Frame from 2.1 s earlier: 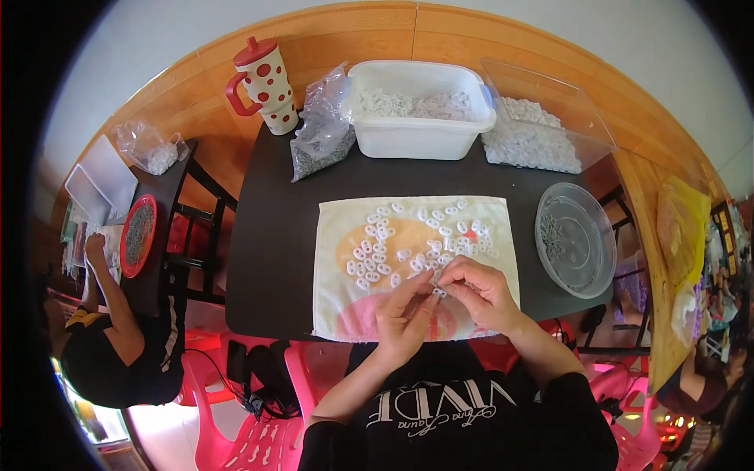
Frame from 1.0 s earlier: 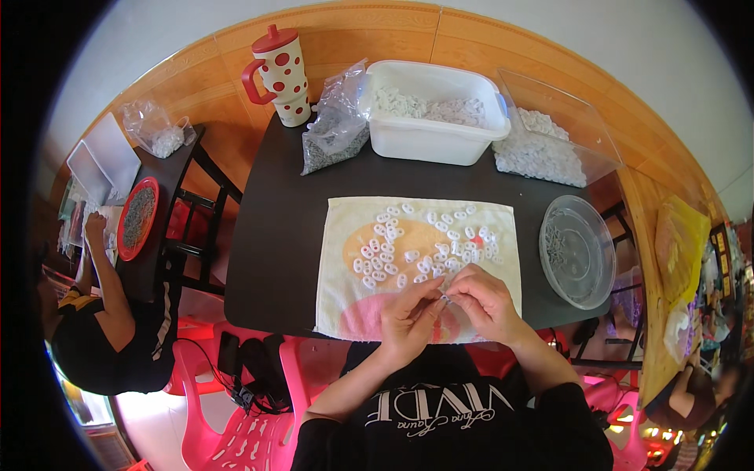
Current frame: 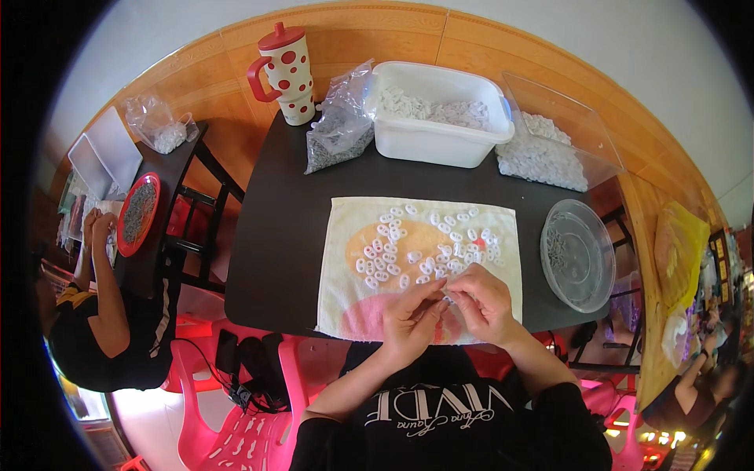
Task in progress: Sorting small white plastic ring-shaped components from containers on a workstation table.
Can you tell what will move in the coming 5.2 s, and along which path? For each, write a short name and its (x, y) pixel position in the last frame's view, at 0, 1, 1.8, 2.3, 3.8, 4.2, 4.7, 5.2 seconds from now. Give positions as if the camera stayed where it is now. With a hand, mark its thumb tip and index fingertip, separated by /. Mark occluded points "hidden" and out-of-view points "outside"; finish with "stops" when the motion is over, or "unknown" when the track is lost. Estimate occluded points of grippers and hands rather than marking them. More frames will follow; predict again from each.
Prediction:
white oval plastic shell: hidden hidden (463, 284) (454, 286) (453, 285) (448, 292) (454, 301) (451, 303)
right hand: (454, 291)/(450, 286) (477, 314)/(470, 304) (470, 287)/(470, 281) (460, 289)/(461, 285) (459, 285)/(459, 281) (454, 298)/(452, 291) (463, 302)/(462, 299) (463, 306)/(460, 303)

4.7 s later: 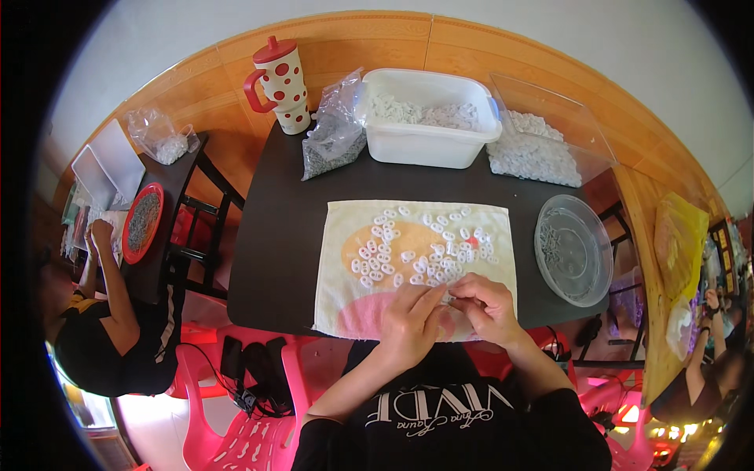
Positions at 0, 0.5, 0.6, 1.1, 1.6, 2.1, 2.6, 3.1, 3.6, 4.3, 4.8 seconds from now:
white oval plastic shell: (448, 298) (445, 300) (445, 300) hidden hidden hidden hidden hidden (559, 149) hidden hidden
left hand: (436, 306)/(442, 285) (439, 310)/(445, 289) (439, 310)/(444, 289) (435, 309)/(444, 292) (433, 311)/(439, 299) (429, 317)/(439, 312) (427, 326)/(438, 315) (428, 331)/(436, 318) (433, 317)/(442, 300) (428, 315)/(437, 304) (430, 317)/(438, 306)
right hand: (458, 299)/(456, 295) (457, 303)/(454, 299) (457, 302)/(454, 299) (457, 307)/(448, 303) (455, 310)/(448, 306) (453, 326)/(450, 319) (451, 327)/(447, 319) (449, 334)/(454, 326) (568, 164)/(569, 162) (481, 297)/(474, 287) (465, 275)/(455, 269)

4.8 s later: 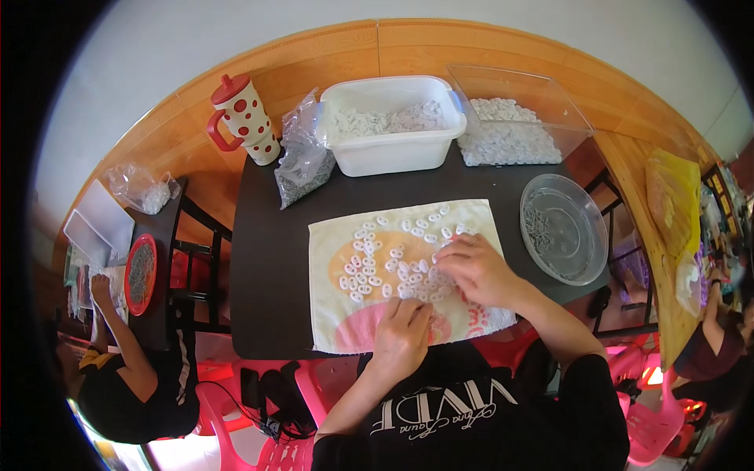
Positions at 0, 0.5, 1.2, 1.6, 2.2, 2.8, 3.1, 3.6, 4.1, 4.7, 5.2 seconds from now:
small white plastic insert: hidden hidden (423, 304) (417, 307) (431, 296) (432, 296) (432, 296) (432, 297) (440, 297) stops
left hand: (426, 321)/(431, 309) (423, 332)/(429, 319) (420, 307)/(418, 298) (412, 305)/(413, 296) (422, 303)/(426, 294) (421, 303)/(425, 295) unknown
right hand: (454, 274)/(442, 270) (435, 265)/(426, 263) (433, 302)/(430, 292) (560, 231)/(560, 227) (553, 265)/(550, 257) (564, 242)/(562, 238) (568, 248)/(565, 242) (583, 242)/(580, 235) (582, 239)/(575, 225) (445, 298)/(436, 295) (448, 293)/(446, 289)

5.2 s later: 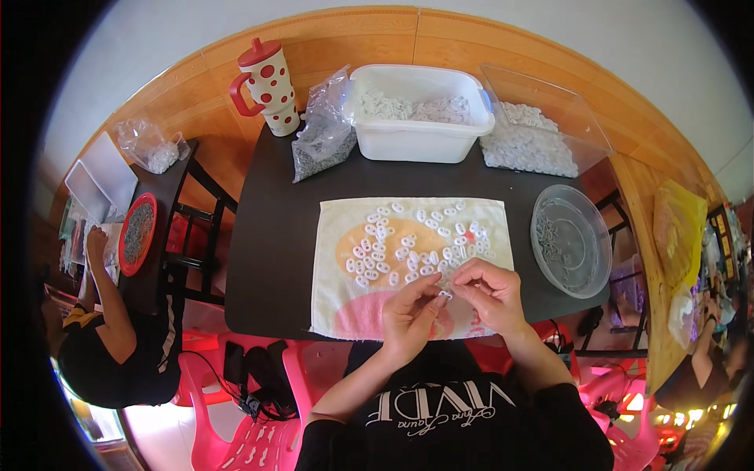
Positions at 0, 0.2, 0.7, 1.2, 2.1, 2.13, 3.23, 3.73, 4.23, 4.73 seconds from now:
right hand: (457, 289)/(455, 285) (455, 290)/(452, 286) (457, 290)/(452, 286) (461, 299)/(449, 292) (466, 290)/(457, 281) (465, 290)/(455, 282) (457, 296)/(455, 285) (455, 306)/(450, 300) (459, 292)/(453, 279) (498, 288)/(491, 279)

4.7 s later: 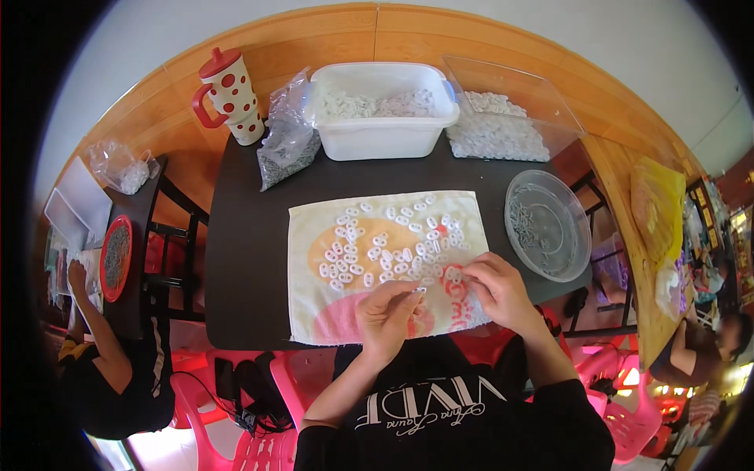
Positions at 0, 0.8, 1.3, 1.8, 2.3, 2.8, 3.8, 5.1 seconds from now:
white oval plastic shell: hidden (460, 280) (453, 281) (447, 281) (441, 282) (428, 285) (435, 298) hidden
right hand: (476, 279)/(468, 271) (466, 284)/(466, 277) (473, 285)/(468, 274) (473, 287)/(473, 282) (451, 281)/(451, 276) (438, 285)/(435, 282) (443, 297)/(439, 292) (450, 305)/(441, 302)

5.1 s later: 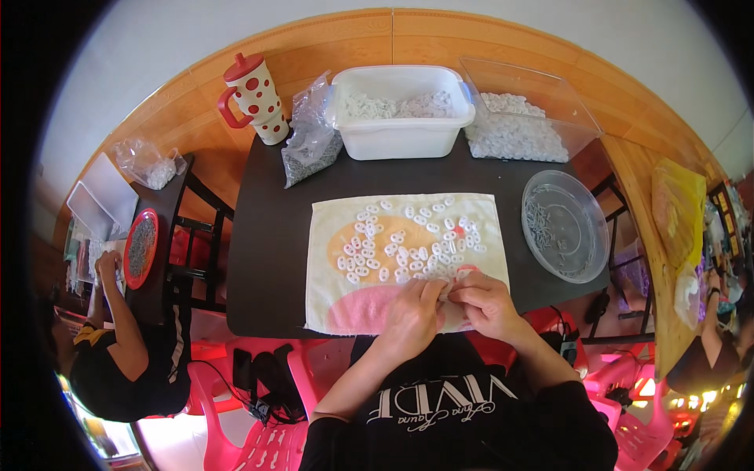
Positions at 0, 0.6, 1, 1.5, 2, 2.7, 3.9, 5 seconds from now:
left hand: (436, 303)/(443, 285) (435, 305)/(442, 298) (435, 317)/(439, 309) (436, 310)/(444, 294) (413, 305)/(415, 288) (412, 300)/(412, 284) (414, 313)/(412, 305) (405, 283)/(404, 264)
right hand: (464, 302)/(455, 298) (461, 307)/(456, 303) (460, 324)/(454, 314) (473, 295)/(475, 293) (494, 240)/(486, 234) (458, 260)/(448, 254) (406, 258)/(396, 252) (427, 273)/(416, 266)

